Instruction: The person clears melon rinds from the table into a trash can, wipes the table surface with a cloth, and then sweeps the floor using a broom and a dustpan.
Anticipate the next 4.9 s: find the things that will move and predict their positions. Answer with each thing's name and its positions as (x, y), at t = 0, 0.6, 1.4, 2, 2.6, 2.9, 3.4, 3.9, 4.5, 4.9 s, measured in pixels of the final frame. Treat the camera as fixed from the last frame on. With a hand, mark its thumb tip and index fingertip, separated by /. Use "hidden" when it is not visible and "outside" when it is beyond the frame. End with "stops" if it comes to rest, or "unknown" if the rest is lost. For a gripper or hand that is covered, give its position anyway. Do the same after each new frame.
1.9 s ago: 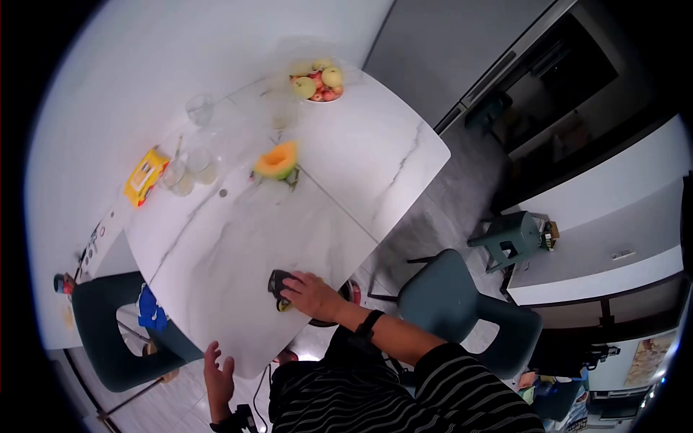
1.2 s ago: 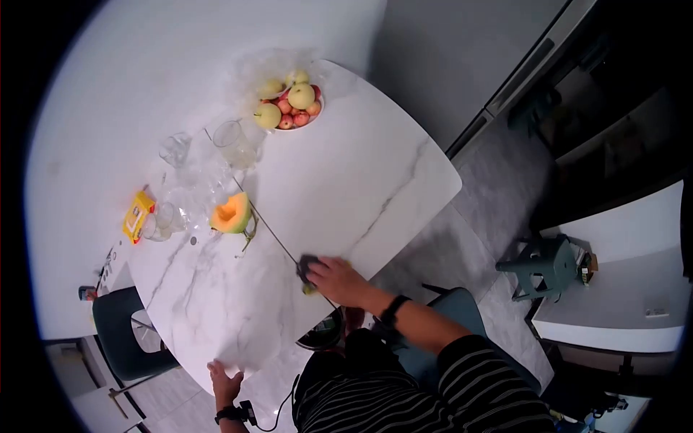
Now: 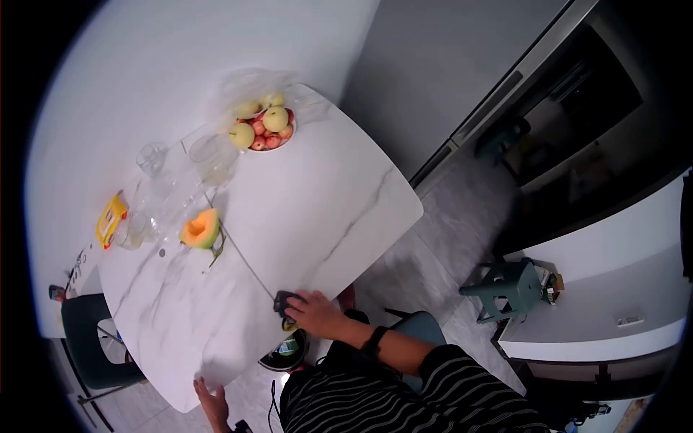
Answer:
yellow and gray cloth: (286, 309) (350, 160) (329, 124) (319, 164) (305, 222) (254, 225) (213, 293) (247, 347) (194, 363) (261, 332)
left hand: (219, 388)/(200, 377) (304, 307)/(261, 284) (303, 305)/(260, 282) (302, 304)/(259, 283) (301, 303)/(257, 285) (294, 307)/(261, 291) (272, 408)/(261, 407) (279, 430)/(273, 429) outside outside
right hand: (303, 319)/(291, 307) (355, 177)/(353, 167) (331, 139)/(329, 127) (330, 174)/(321, 169) (323, 222)/(310, 221) (270, 236)/(257, 225) (229, 304)/(214, 295) (261, 341)/(249, 344) (211, 363)/(195, 361) (274, 334)/(259, 330)

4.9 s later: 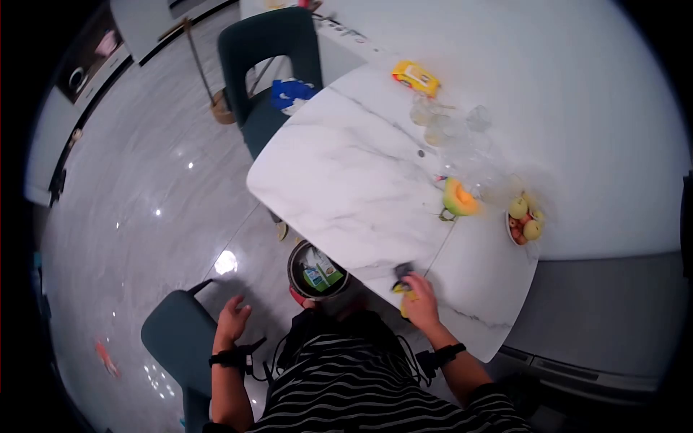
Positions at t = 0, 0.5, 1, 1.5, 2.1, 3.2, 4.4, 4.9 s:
yellow and gray cloth: (404, 283) (356, 270) (480, 337) (451, 312) (487, 329) (431, 273) (431, 258) (414, 181)
left hand: (248, 308)/(241, 298) (277, 291)/(267, 277) (259, 312)/(250, 303) (339, 291)/(330, 271) (318, 315)/(304, 300) (206, 263)/(207, 269) (198, 217)/(196, 210) (287, 218)/(276, 175)
right hand: (407, 296)/(407, 281) (366, 285)/(363, 266) (477, 335)/(487, 331) (448, 330)/(455, 315) (477, 337)/(488, 330) (417, 286)/(435, 272) (416, 269)/(433, 259) (404, 195)/(418, 182)

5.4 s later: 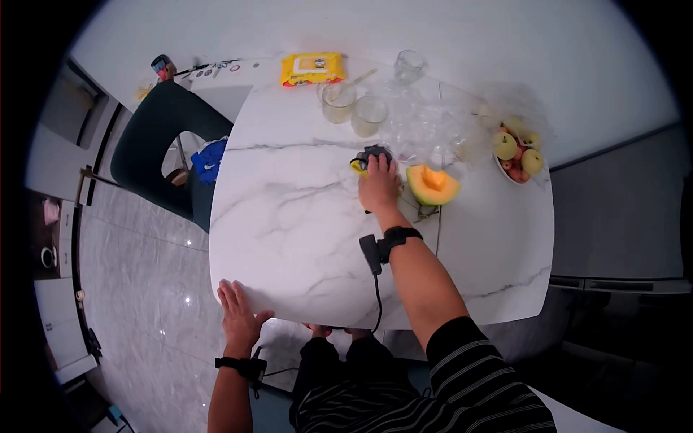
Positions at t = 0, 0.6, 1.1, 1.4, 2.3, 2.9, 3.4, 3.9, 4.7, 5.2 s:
yellow and gray cloth: (370, 159) (313, 282) (330, 290) (320, 192) (341, 292) (315, 316) (216, 298) (294, 319) (403, 268) (404, 269)
right hand: (361, 179)/(372, 157) (329, 299)/(318, 281) (345, 297)/(336, 281) (336, 193)/(325, 181) (361, 304)/(345, 290) (328, 326)/(312, 314) (214, 307)/(206, 295) (307, 324)/(299, 313) (398, 287)/(428, 268) (346, 363)/(369, 356)

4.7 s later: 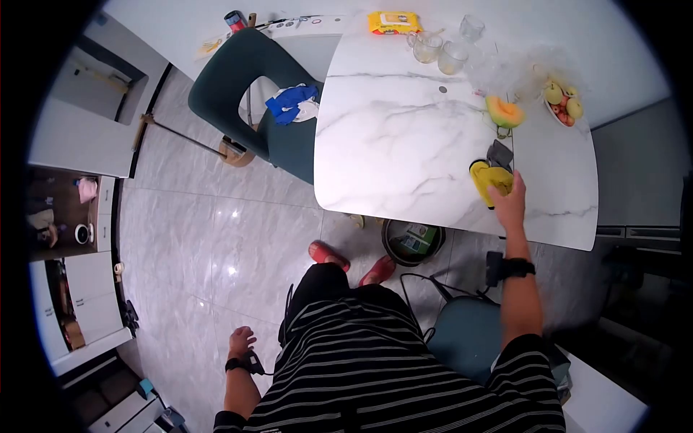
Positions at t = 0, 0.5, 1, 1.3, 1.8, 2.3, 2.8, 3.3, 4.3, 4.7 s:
broom with metal handle: (249, 106) (249, 106) (249, 106) (249, 106) (249, 106) (249, 106) (249, 106) (249, 106) (241, 165) (256, 163)
left hand: (248, 327)/(248, 327) (220, 291)/(222, 291) (209, 251)/(212, 251) (209, 274)/(213, 275) (199, 263)/(202, 264) (140, 169)/(135, 165) (134, 141)/(127, 133) (142, 133)/(141, 126) (131, 145)/(134, 136) (137, 138)/(139, 129)
right hand: (492, 187)/(514, 172) (449, 266)/(469, 258) (416, 321)/(436, 315) (405, 293)/(423, 288) (399, 286)/(403, 285) (354, 262)/(357, 271) (212, 141)/(226, 137) (237, 25)/(256, 11) (177, 160)/(185, 158) (180, 183)/(191, 171)

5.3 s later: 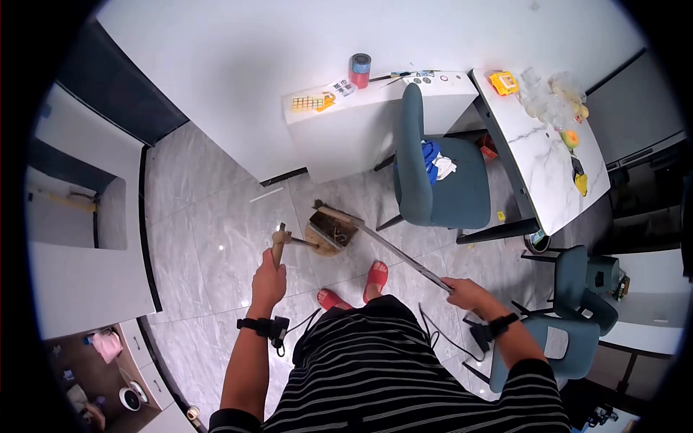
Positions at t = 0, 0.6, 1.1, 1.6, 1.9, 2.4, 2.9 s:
long-handled tan dustpan: (330, 231) (329, 230) (317, 230) (289, 256) (288, 253) (290, 259) (293, 261)
broom with metal handle: (397, 252) (398, 290) (404, 299) (397, 236) (365, 242) (369, 244) (342, 246)
left hand: (281, 267)/(271, 251) (283, 265)/(272, 250) (235, 296)/(226, 288) (225, 312)/(216, 303) (221, 300)/(212, 291) (222, 319)/(214, 311) (230, 331)/(220, 324)
right hand: (450, 298)/(441, 279) (470, 339)/(458, 320) (473, 365)/(467, 343) (422, 292)/(420, 274) (387, 285)/(379, 271) (414, 300)/(406, 279) (367, 271)/(356, 264)

